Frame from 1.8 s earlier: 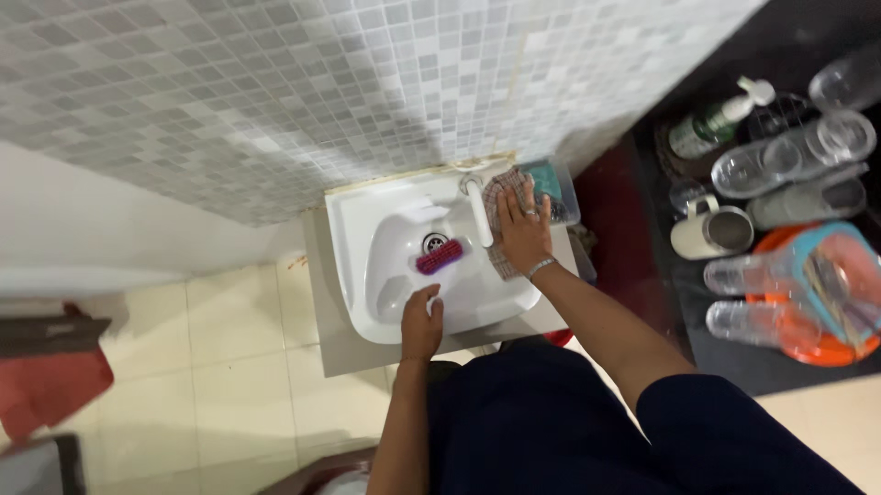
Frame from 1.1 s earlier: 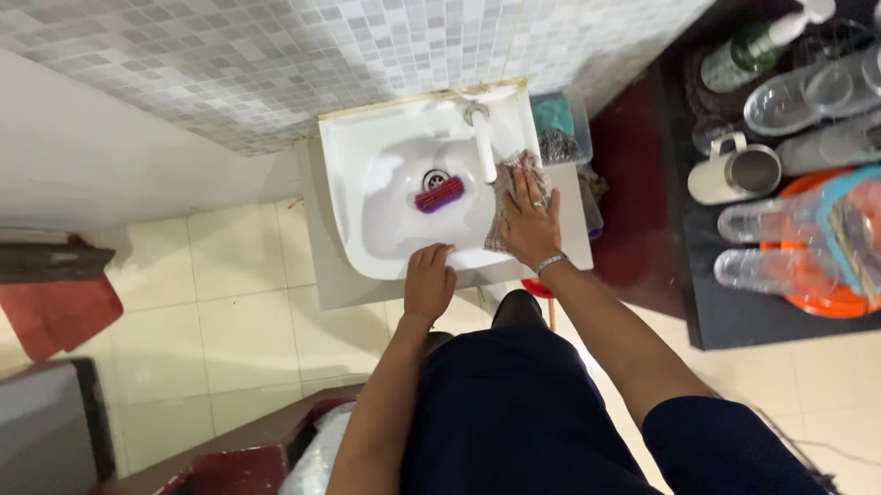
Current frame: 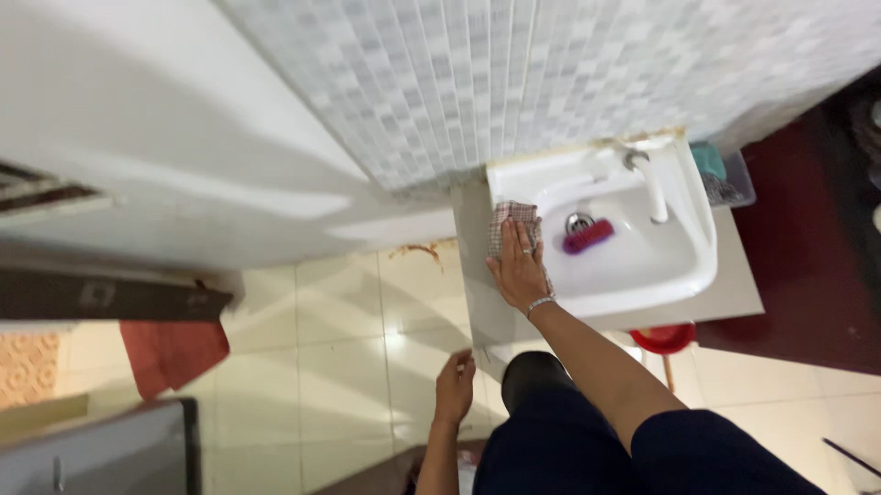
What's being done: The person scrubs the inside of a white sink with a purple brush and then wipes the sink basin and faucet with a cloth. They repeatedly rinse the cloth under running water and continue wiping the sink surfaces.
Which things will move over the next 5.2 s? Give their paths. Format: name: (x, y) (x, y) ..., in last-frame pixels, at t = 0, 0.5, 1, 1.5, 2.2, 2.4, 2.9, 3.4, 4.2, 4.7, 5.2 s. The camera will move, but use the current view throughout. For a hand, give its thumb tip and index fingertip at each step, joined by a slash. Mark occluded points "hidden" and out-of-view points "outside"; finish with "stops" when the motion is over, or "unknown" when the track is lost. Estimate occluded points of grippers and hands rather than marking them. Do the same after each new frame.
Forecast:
checkered cloth: (516, 234) (509, 189) (515, 221) (506, 265) (587, 180) (589, 179) (523, 233) (503, 317) (683, 265) (641, 289) (596, 304)
left hand: (471, 361)/(468, 349) (440, 305)/(441, 298) (399, 281)/(404, 276) (408, 249)/(417, 247) (459, 203)/(464, 203) (469, 204)/(477, 204) (431, 243)/(442, 244) (434, 273)/(448, 274) (547, 281)/(552, 280) (526, 307)/(540, 287) (533, 291)/(540, 279)
right hand: (488, 259)/(507, 222) (480, 209)/(501, 178) (488, 234)/(513, 216) (500, 271)/(516, 267) (605, 171)/(623, 198) (602, 170)/(620, 196) (521, 231)/(544, 222) (488, 307)/(519, 313) (688, 246)/(709, 252) (617, 276)/(658, 269) (567, 304)/(607, 297)

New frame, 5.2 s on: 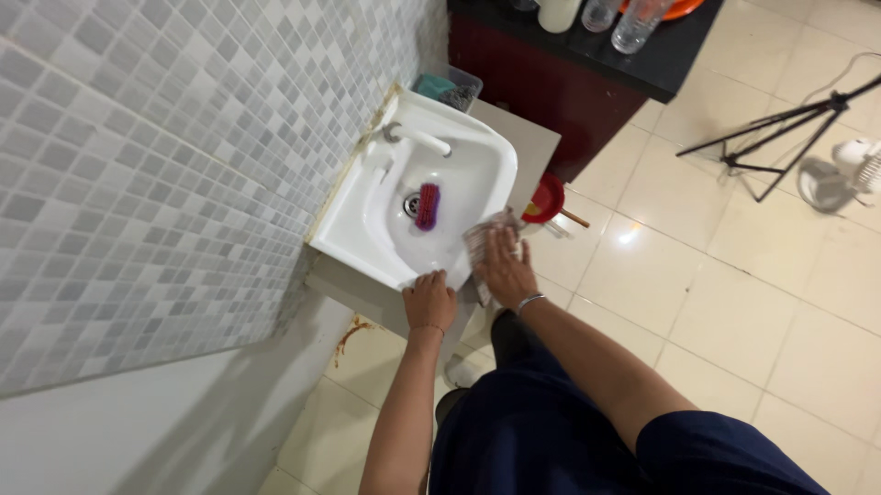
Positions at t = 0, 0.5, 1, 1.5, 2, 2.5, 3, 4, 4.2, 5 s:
checkered cloth: (493, 245) (536, 178) (442, 89) (520, 135) (469, 107) (408, 83) (480, 128) (379, 257) (345, 232) (373, 265)
left hand: (447, 286)/(442, 273) (467, 233)/(469, 221) (496, 210)/(482, 197) (514, 228)/(485, 217) (498, 213)/(488, 207) (462, 201)/(462, 201) (475, 221)/(476, 213) (425, 364)/(423, 353) (408, 360)/(407, 351) (354, 366)/(357, 356)
right hand: (477, 266)/(493, 233) (531, 182)/(534, 176) (429, 103)/(423, 92) (532, 175)/(512, 146) (501, 137)/(469, 124) (430, 114)/(397, 93) (495, 154)/(472, 137) (378, 293)/(358, 265) (336, 258)/(329, 225) (360, 283)/(352, 253)

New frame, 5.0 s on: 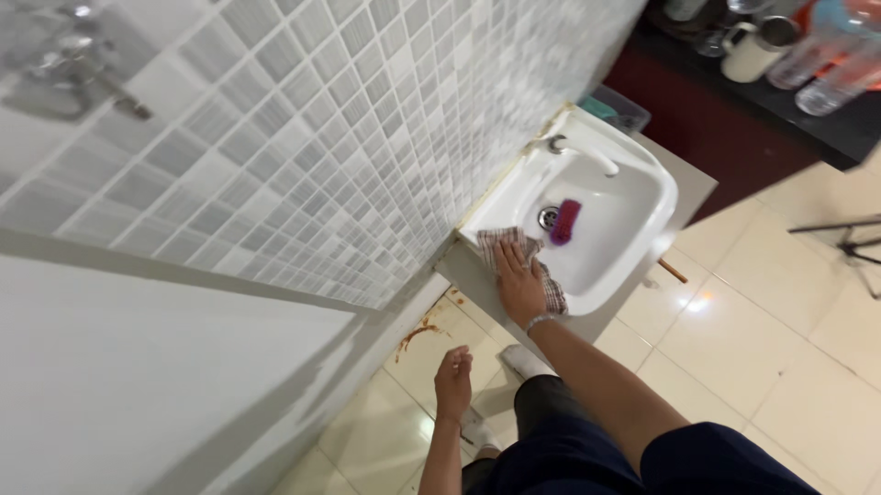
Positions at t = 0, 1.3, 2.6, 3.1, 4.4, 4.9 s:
checkered cloth: (516, 261) (480, 349) (463, 267) (514, 305) (714, 179) (715, 118)
left hand: (467, 356)/(468, 347) (488, 328)/(474, 336) (481, 271)/(455, 245) (534, 315)/(512, 283) (720, 191)/(702, 164) (715, 119)/(682, 104)
right hand: (498, 276)/(498, 245) (494, 345)/(497, 341) (556, 336)/(550, 333) (584, 368)/(579, 363) (775, 277)/(761, 273) (795, 187)/(779, 186)

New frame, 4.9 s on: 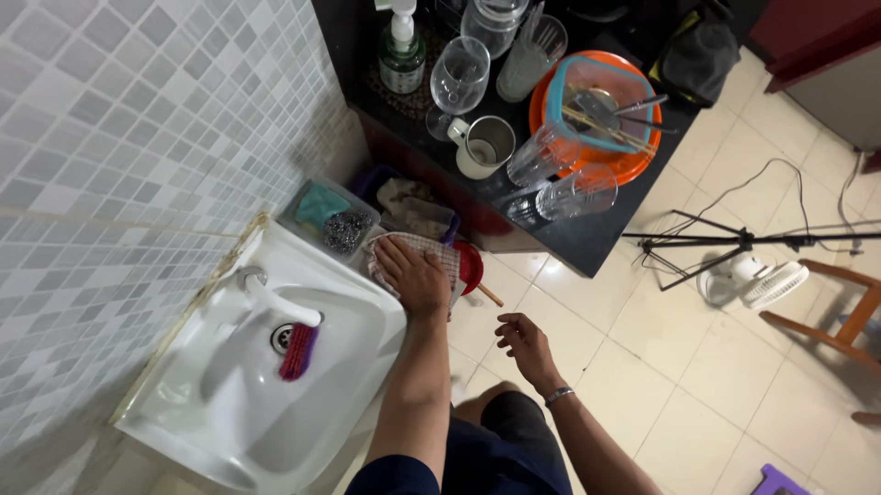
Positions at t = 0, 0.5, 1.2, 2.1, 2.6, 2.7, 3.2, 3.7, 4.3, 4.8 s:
checkered cloth: (412, 265) (450, 271) (481, 314) outside (149, 431) (147, 424) (135, 449) (169, 403) (162, 392) (271, 482)
purple scrub brush: (297, 349) (297, 349) (297, 349) (297, 349) (297, 349) (297, 349) (297, 349) (297, 349) (286, 312) (329, 368)
left hand: (428, 251)/(390, 235) (465, 269)/(435, 253) (467, 330)/(461, 323) outside outside outside outside (205, 420)/(173, 388) (213, 408)/(171, 389) (326, 462)/(292, 456)
right hand: (507, 328)/(499, 321) (514, 285)/(509, 274) (473, 273)/(475, 266) outside/(251, 484) (160, 448)/(138, 406) (157, 444)/(140, 402) (253, 422)/(244, 405) (284, 421)/(287, 400) (270, 350)/(267, 308) (316, 393)/(295, 369)

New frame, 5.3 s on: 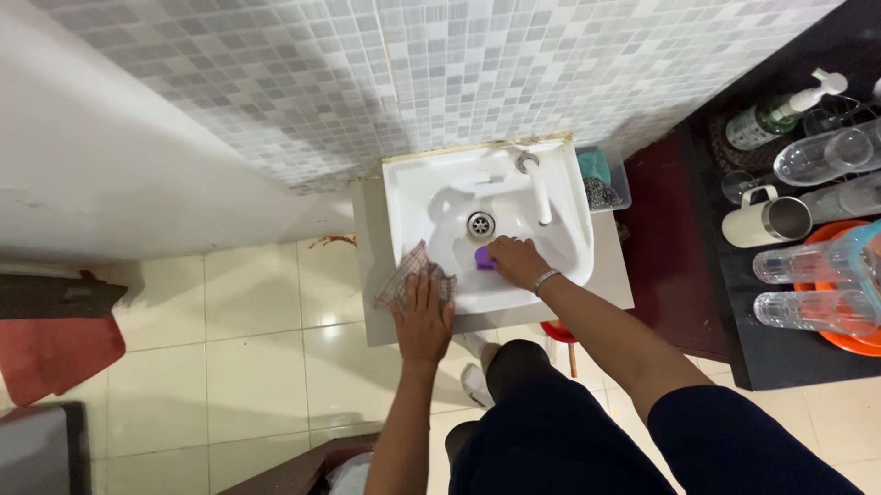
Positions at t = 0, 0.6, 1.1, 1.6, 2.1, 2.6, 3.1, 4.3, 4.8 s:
checkered cloth: (416, 283) (408, 192) (405, 193) (409, 257) (436, 265) (453, 226) (473, 286) (460, 255) (460, 262)
purple scrub brush: (491, 257) (485, 219) (497, 210) (495, 271) (535, 226) (560, 201) (568, 177) (573, 170) (545, 157)
left hand: (452, 303)/(434, 277) (417, 221)/(413, 191) (411, 227)/(414, 190) (409, 292)/(421, 267) (450, 284)/(451, 263) (478, 237)/(475, 210) (499, 288)/(490, 278) (483, 260)/(468, 236) (486, 272)/(483, 253)
right hand: (497, 266)/(491, 256) (484, 234)/(480, 224) (490, 225)/(496, 211) (495, 280)/(495, 270) (527, 240)/(536, 217) (553, 212)/(565, 190) (565, 192)/(570, 171) (573, 187)/(577, 165) (542, 171)/(547, 151)

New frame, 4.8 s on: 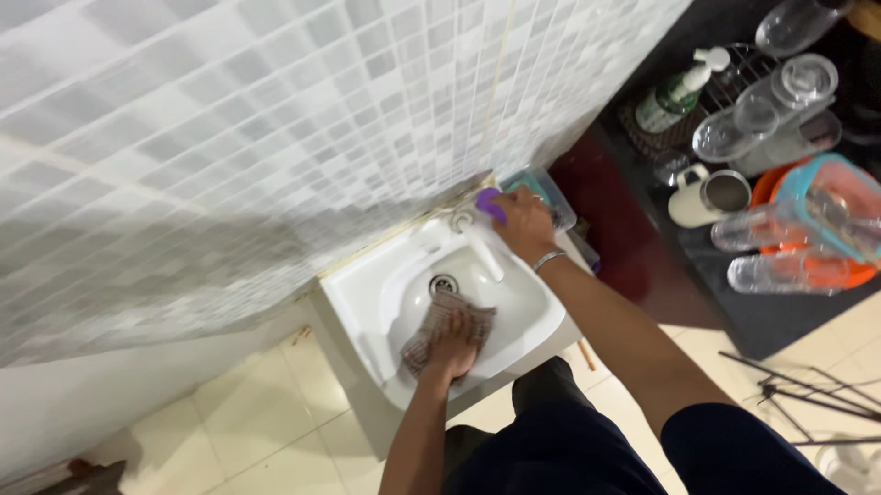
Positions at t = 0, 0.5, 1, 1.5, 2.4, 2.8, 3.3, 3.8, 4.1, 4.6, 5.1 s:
checkered cloth: (449, 331) (404, 363) (370, 275) (375, 257) (360, 308) (369, 338) (380, 334) (420, 304) (430, 333) (429, 386) (479, 344)
purple scrub brush: (493, 206) (524, 303) (447, 281) (464, 264) (434, 309) (421, 329) (457, 294) (587, 276) (568, 276) (578, 292) (578, 292)
left hand: (479, 332)/(468, 311) (423, 384)/(417, 353) (385, 309)/(380, 275) (391, 286)/(406, 255) (358, 341)/(368, 307) (364, 373)/(377, 343) (413, 364)/(412, 333) (452, 311)/(440, 279) (461, 345)/(455, 320) (463, 395)/(450, 366) (505, 332)/(500, 324)
right hand: (495, 222)/(492, 202) (527, 314)/(521, 298) (456, 295)/(451, 280) (460, 283)/(466, 268) (449, 339)/(452, 340) (424, 333)/(426, 327) (459, 309)/(456, 294) (575, 290)/(590, 276) (567, 288)/(573, 275) (564, 335)/(562, 320) (602, 323)/(597, 308)

